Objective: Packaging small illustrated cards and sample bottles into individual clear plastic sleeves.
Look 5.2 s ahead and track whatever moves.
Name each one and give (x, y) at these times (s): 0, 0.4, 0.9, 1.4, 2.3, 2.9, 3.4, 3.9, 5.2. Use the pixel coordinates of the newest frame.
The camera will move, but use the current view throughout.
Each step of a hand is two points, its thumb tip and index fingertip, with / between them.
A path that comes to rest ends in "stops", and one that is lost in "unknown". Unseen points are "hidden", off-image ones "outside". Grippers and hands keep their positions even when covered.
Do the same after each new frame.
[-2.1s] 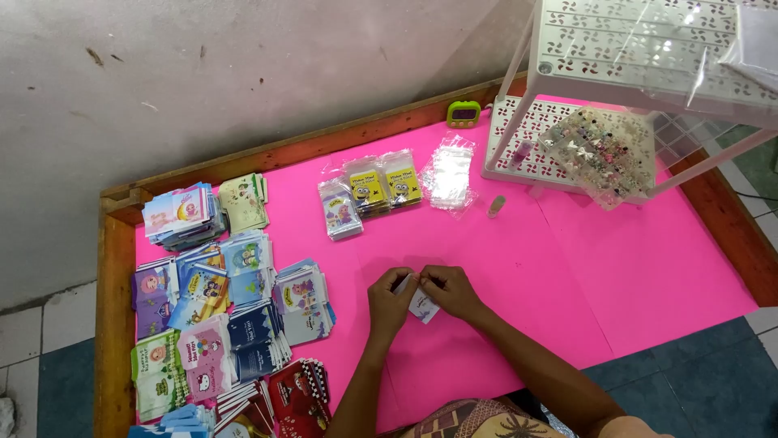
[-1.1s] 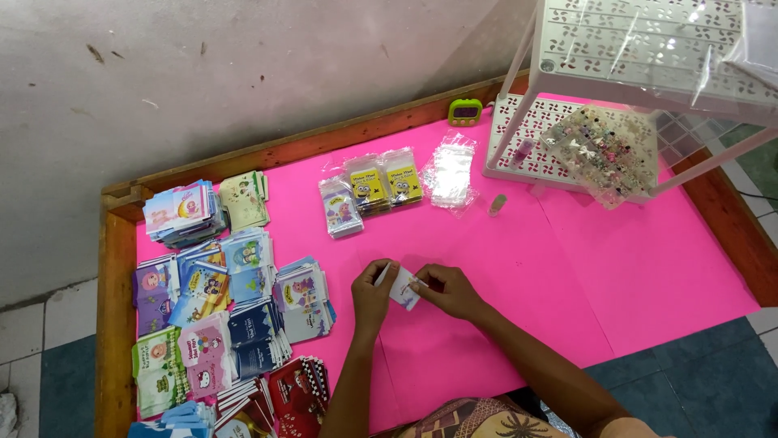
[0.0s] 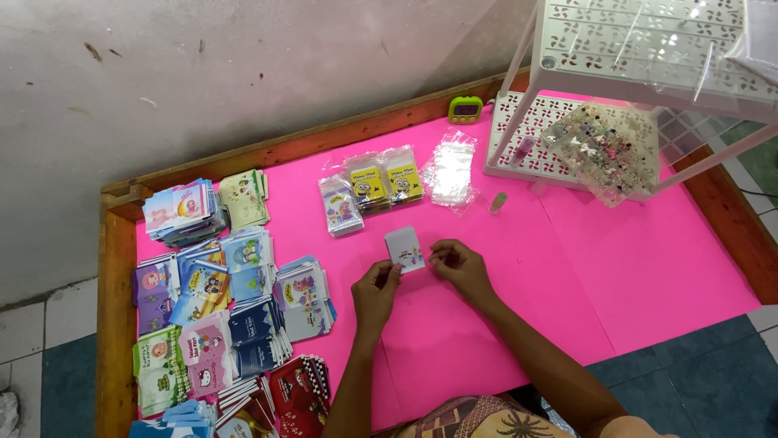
lavender cartoon card envelope: (405, 249) (427, 268) (420, 290) (421, 292) (401, 286) (411, 256) (411, 273) (421, 297) (411, 294)
left hand: (397, 269)/(399, 267) (415, 276)/(414, 274) (417, 271)/(411, 271) (414, 271)/(411, 274) (385, 263)/(387, 264) (395, 262)/(375, 242) (405, 272)/(389, 245) (416, 273)/(415, 271) (400, 269)/(401, 273)
right hand: (432, 265)/(431, 251) (441, 253)/(432, 253) (423, 272)/(420, 269) (420, 272)/(419, 269) (422, 280)/(425, 287) (430, 264)/(429, 260) (431, 259)/(416, 255) (421, 277)/(419, 279) (417, 285)/(419, 272)

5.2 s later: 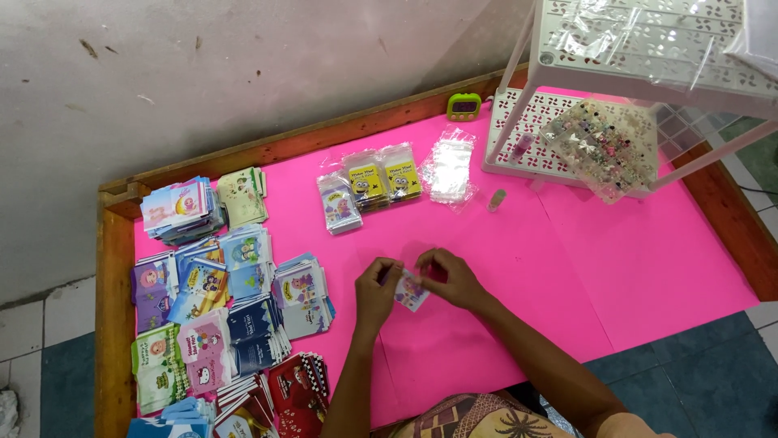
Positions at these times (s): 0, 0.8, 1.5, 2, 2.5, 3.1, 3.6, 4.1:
lavender cartoon card envelope: (411, 291) (418, 252) (413, 247) (404, 244) (417, 266) (416, 284) (420, 277) (418, 272)
left hand: (400, 266)/(401, 270) (408, 263)/(405, 256) (402, 261)/(393, 249) (394, 261)/(386, 248) (409, 264)/(407, 273) (409, 264)/(411, 266) (411, 268)/(409, 269) (398, 258)/(397, 265)
right hand: (417, 281)/(419, 269) (418, 274)/(419, 258) (423, 269)/(424, 250) (433, 257)/(433, 241) (422, 259)/(424, 247) (422, 271)/(420, 263) (426, 258)/(424, 257) (430, 256)/(429, 256)

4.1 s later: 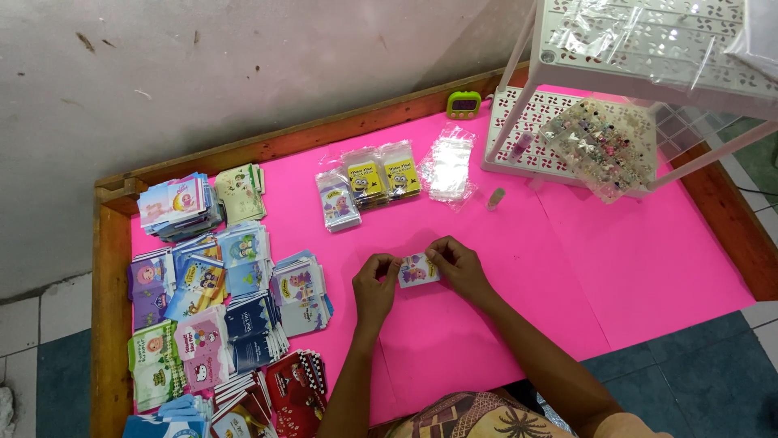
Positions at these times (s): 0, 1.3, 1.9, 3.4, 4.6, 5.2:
left hand: (397, 257)/(397, 263) (382, 256)/(383, 257) (410, 266)/(401, 261) (367, 256)/(368, 244) (375, 255)/(371, 245) (383, 256)/(376, 242)
right hand: (429, 255)/(428, 254) (414, 276)/(421, 256) (418, 269)/(420, 256) (425, 266)/(412, 242) (421, 268)/(427, 264) (417, 263)/(419, 264)

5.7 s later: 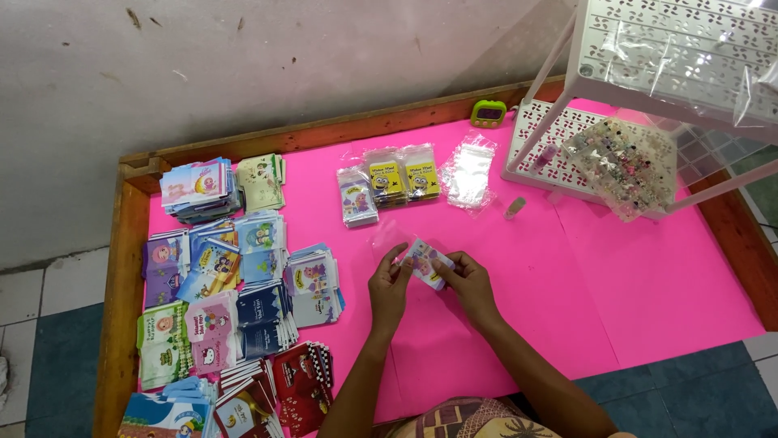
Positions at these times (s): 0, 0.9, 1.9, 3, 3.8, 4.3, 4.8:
lavender cartoon card envelope: (428, 264) (422, 253) (421, 264) (422, 281) (407, 267) (376, 211) (358, 201)
clear plastic sleeve: (396, 245) (430, 257) (431, 265) (419, 277) (403, 261) (375, 208) (356, 197)
left hand: (410, 260)/(408, 243) (415, 264)/(412, 266) (402, 259)/(402, 251) (420, 267)/(417, 265) (406, 259)/(404, 255) (368, 225)/(356, 217) (349, 208)/(339, 205)
right hand: (434, 263)/(436, 266) (435, 268)/(438, 263) (437, 273)/(443, 263) (429, 271)/(425, 265) (426, 280)/(425, 281) (432, 271)/(431, 264) (426, 282)/(427, 271)

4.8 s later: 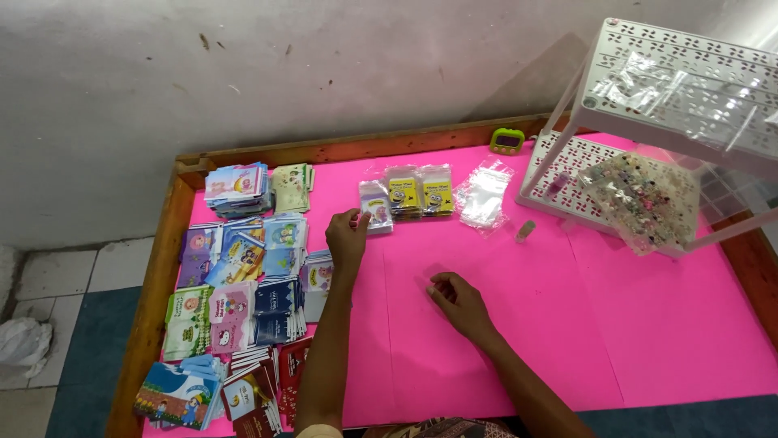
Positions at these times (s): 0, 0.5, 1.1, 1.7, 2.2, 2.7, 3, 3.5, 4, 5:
unfolded cartoon card with white back: (319, 287) (319, 287) (325, 274) (437, 297) (436, 288) (430, 284) (426, 283) stops
small glue stick: (525, 231) (525, 231) (525, 231) (525, 231) (534, 233) (462, 268) (453, 278) (451, 300) (456, 289) (447, 299)
left hand: (367, 215)/(358, 212) (355, 280)/(335, 276) (351, 274)/(343, 285) (437, 300)/(424, 286) (421, 285)/(403, 255) (414, 285)/(418, 277) stops
right hand: (430, 292)/(433, 283) (428, 297)/(432, 285) (431, 297)/(433, 285) (450, 276)/(450, 276) (524, 238)/(540, 235) (456, 272)/(460, 266) (447, 282)/(453, 276) (450, 307)/(451, 299) (452, 295)/(455, 287) (445, 308)/(447, 298)

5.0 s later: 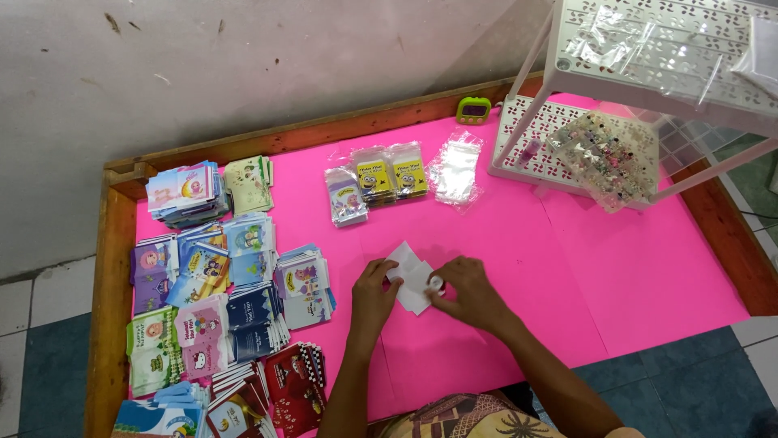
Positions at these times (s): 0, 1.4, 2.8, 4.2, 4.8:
small glue stick: (434, 285) (434, 264) (419, 303) (426, 267) (433, 290)
right hand: (433, 294)/(433, 283) (432, 272)/(431, 260) (418, 312)/(417, 301) (425, 272)/(422, 260) (431, 299)/(434, 288)

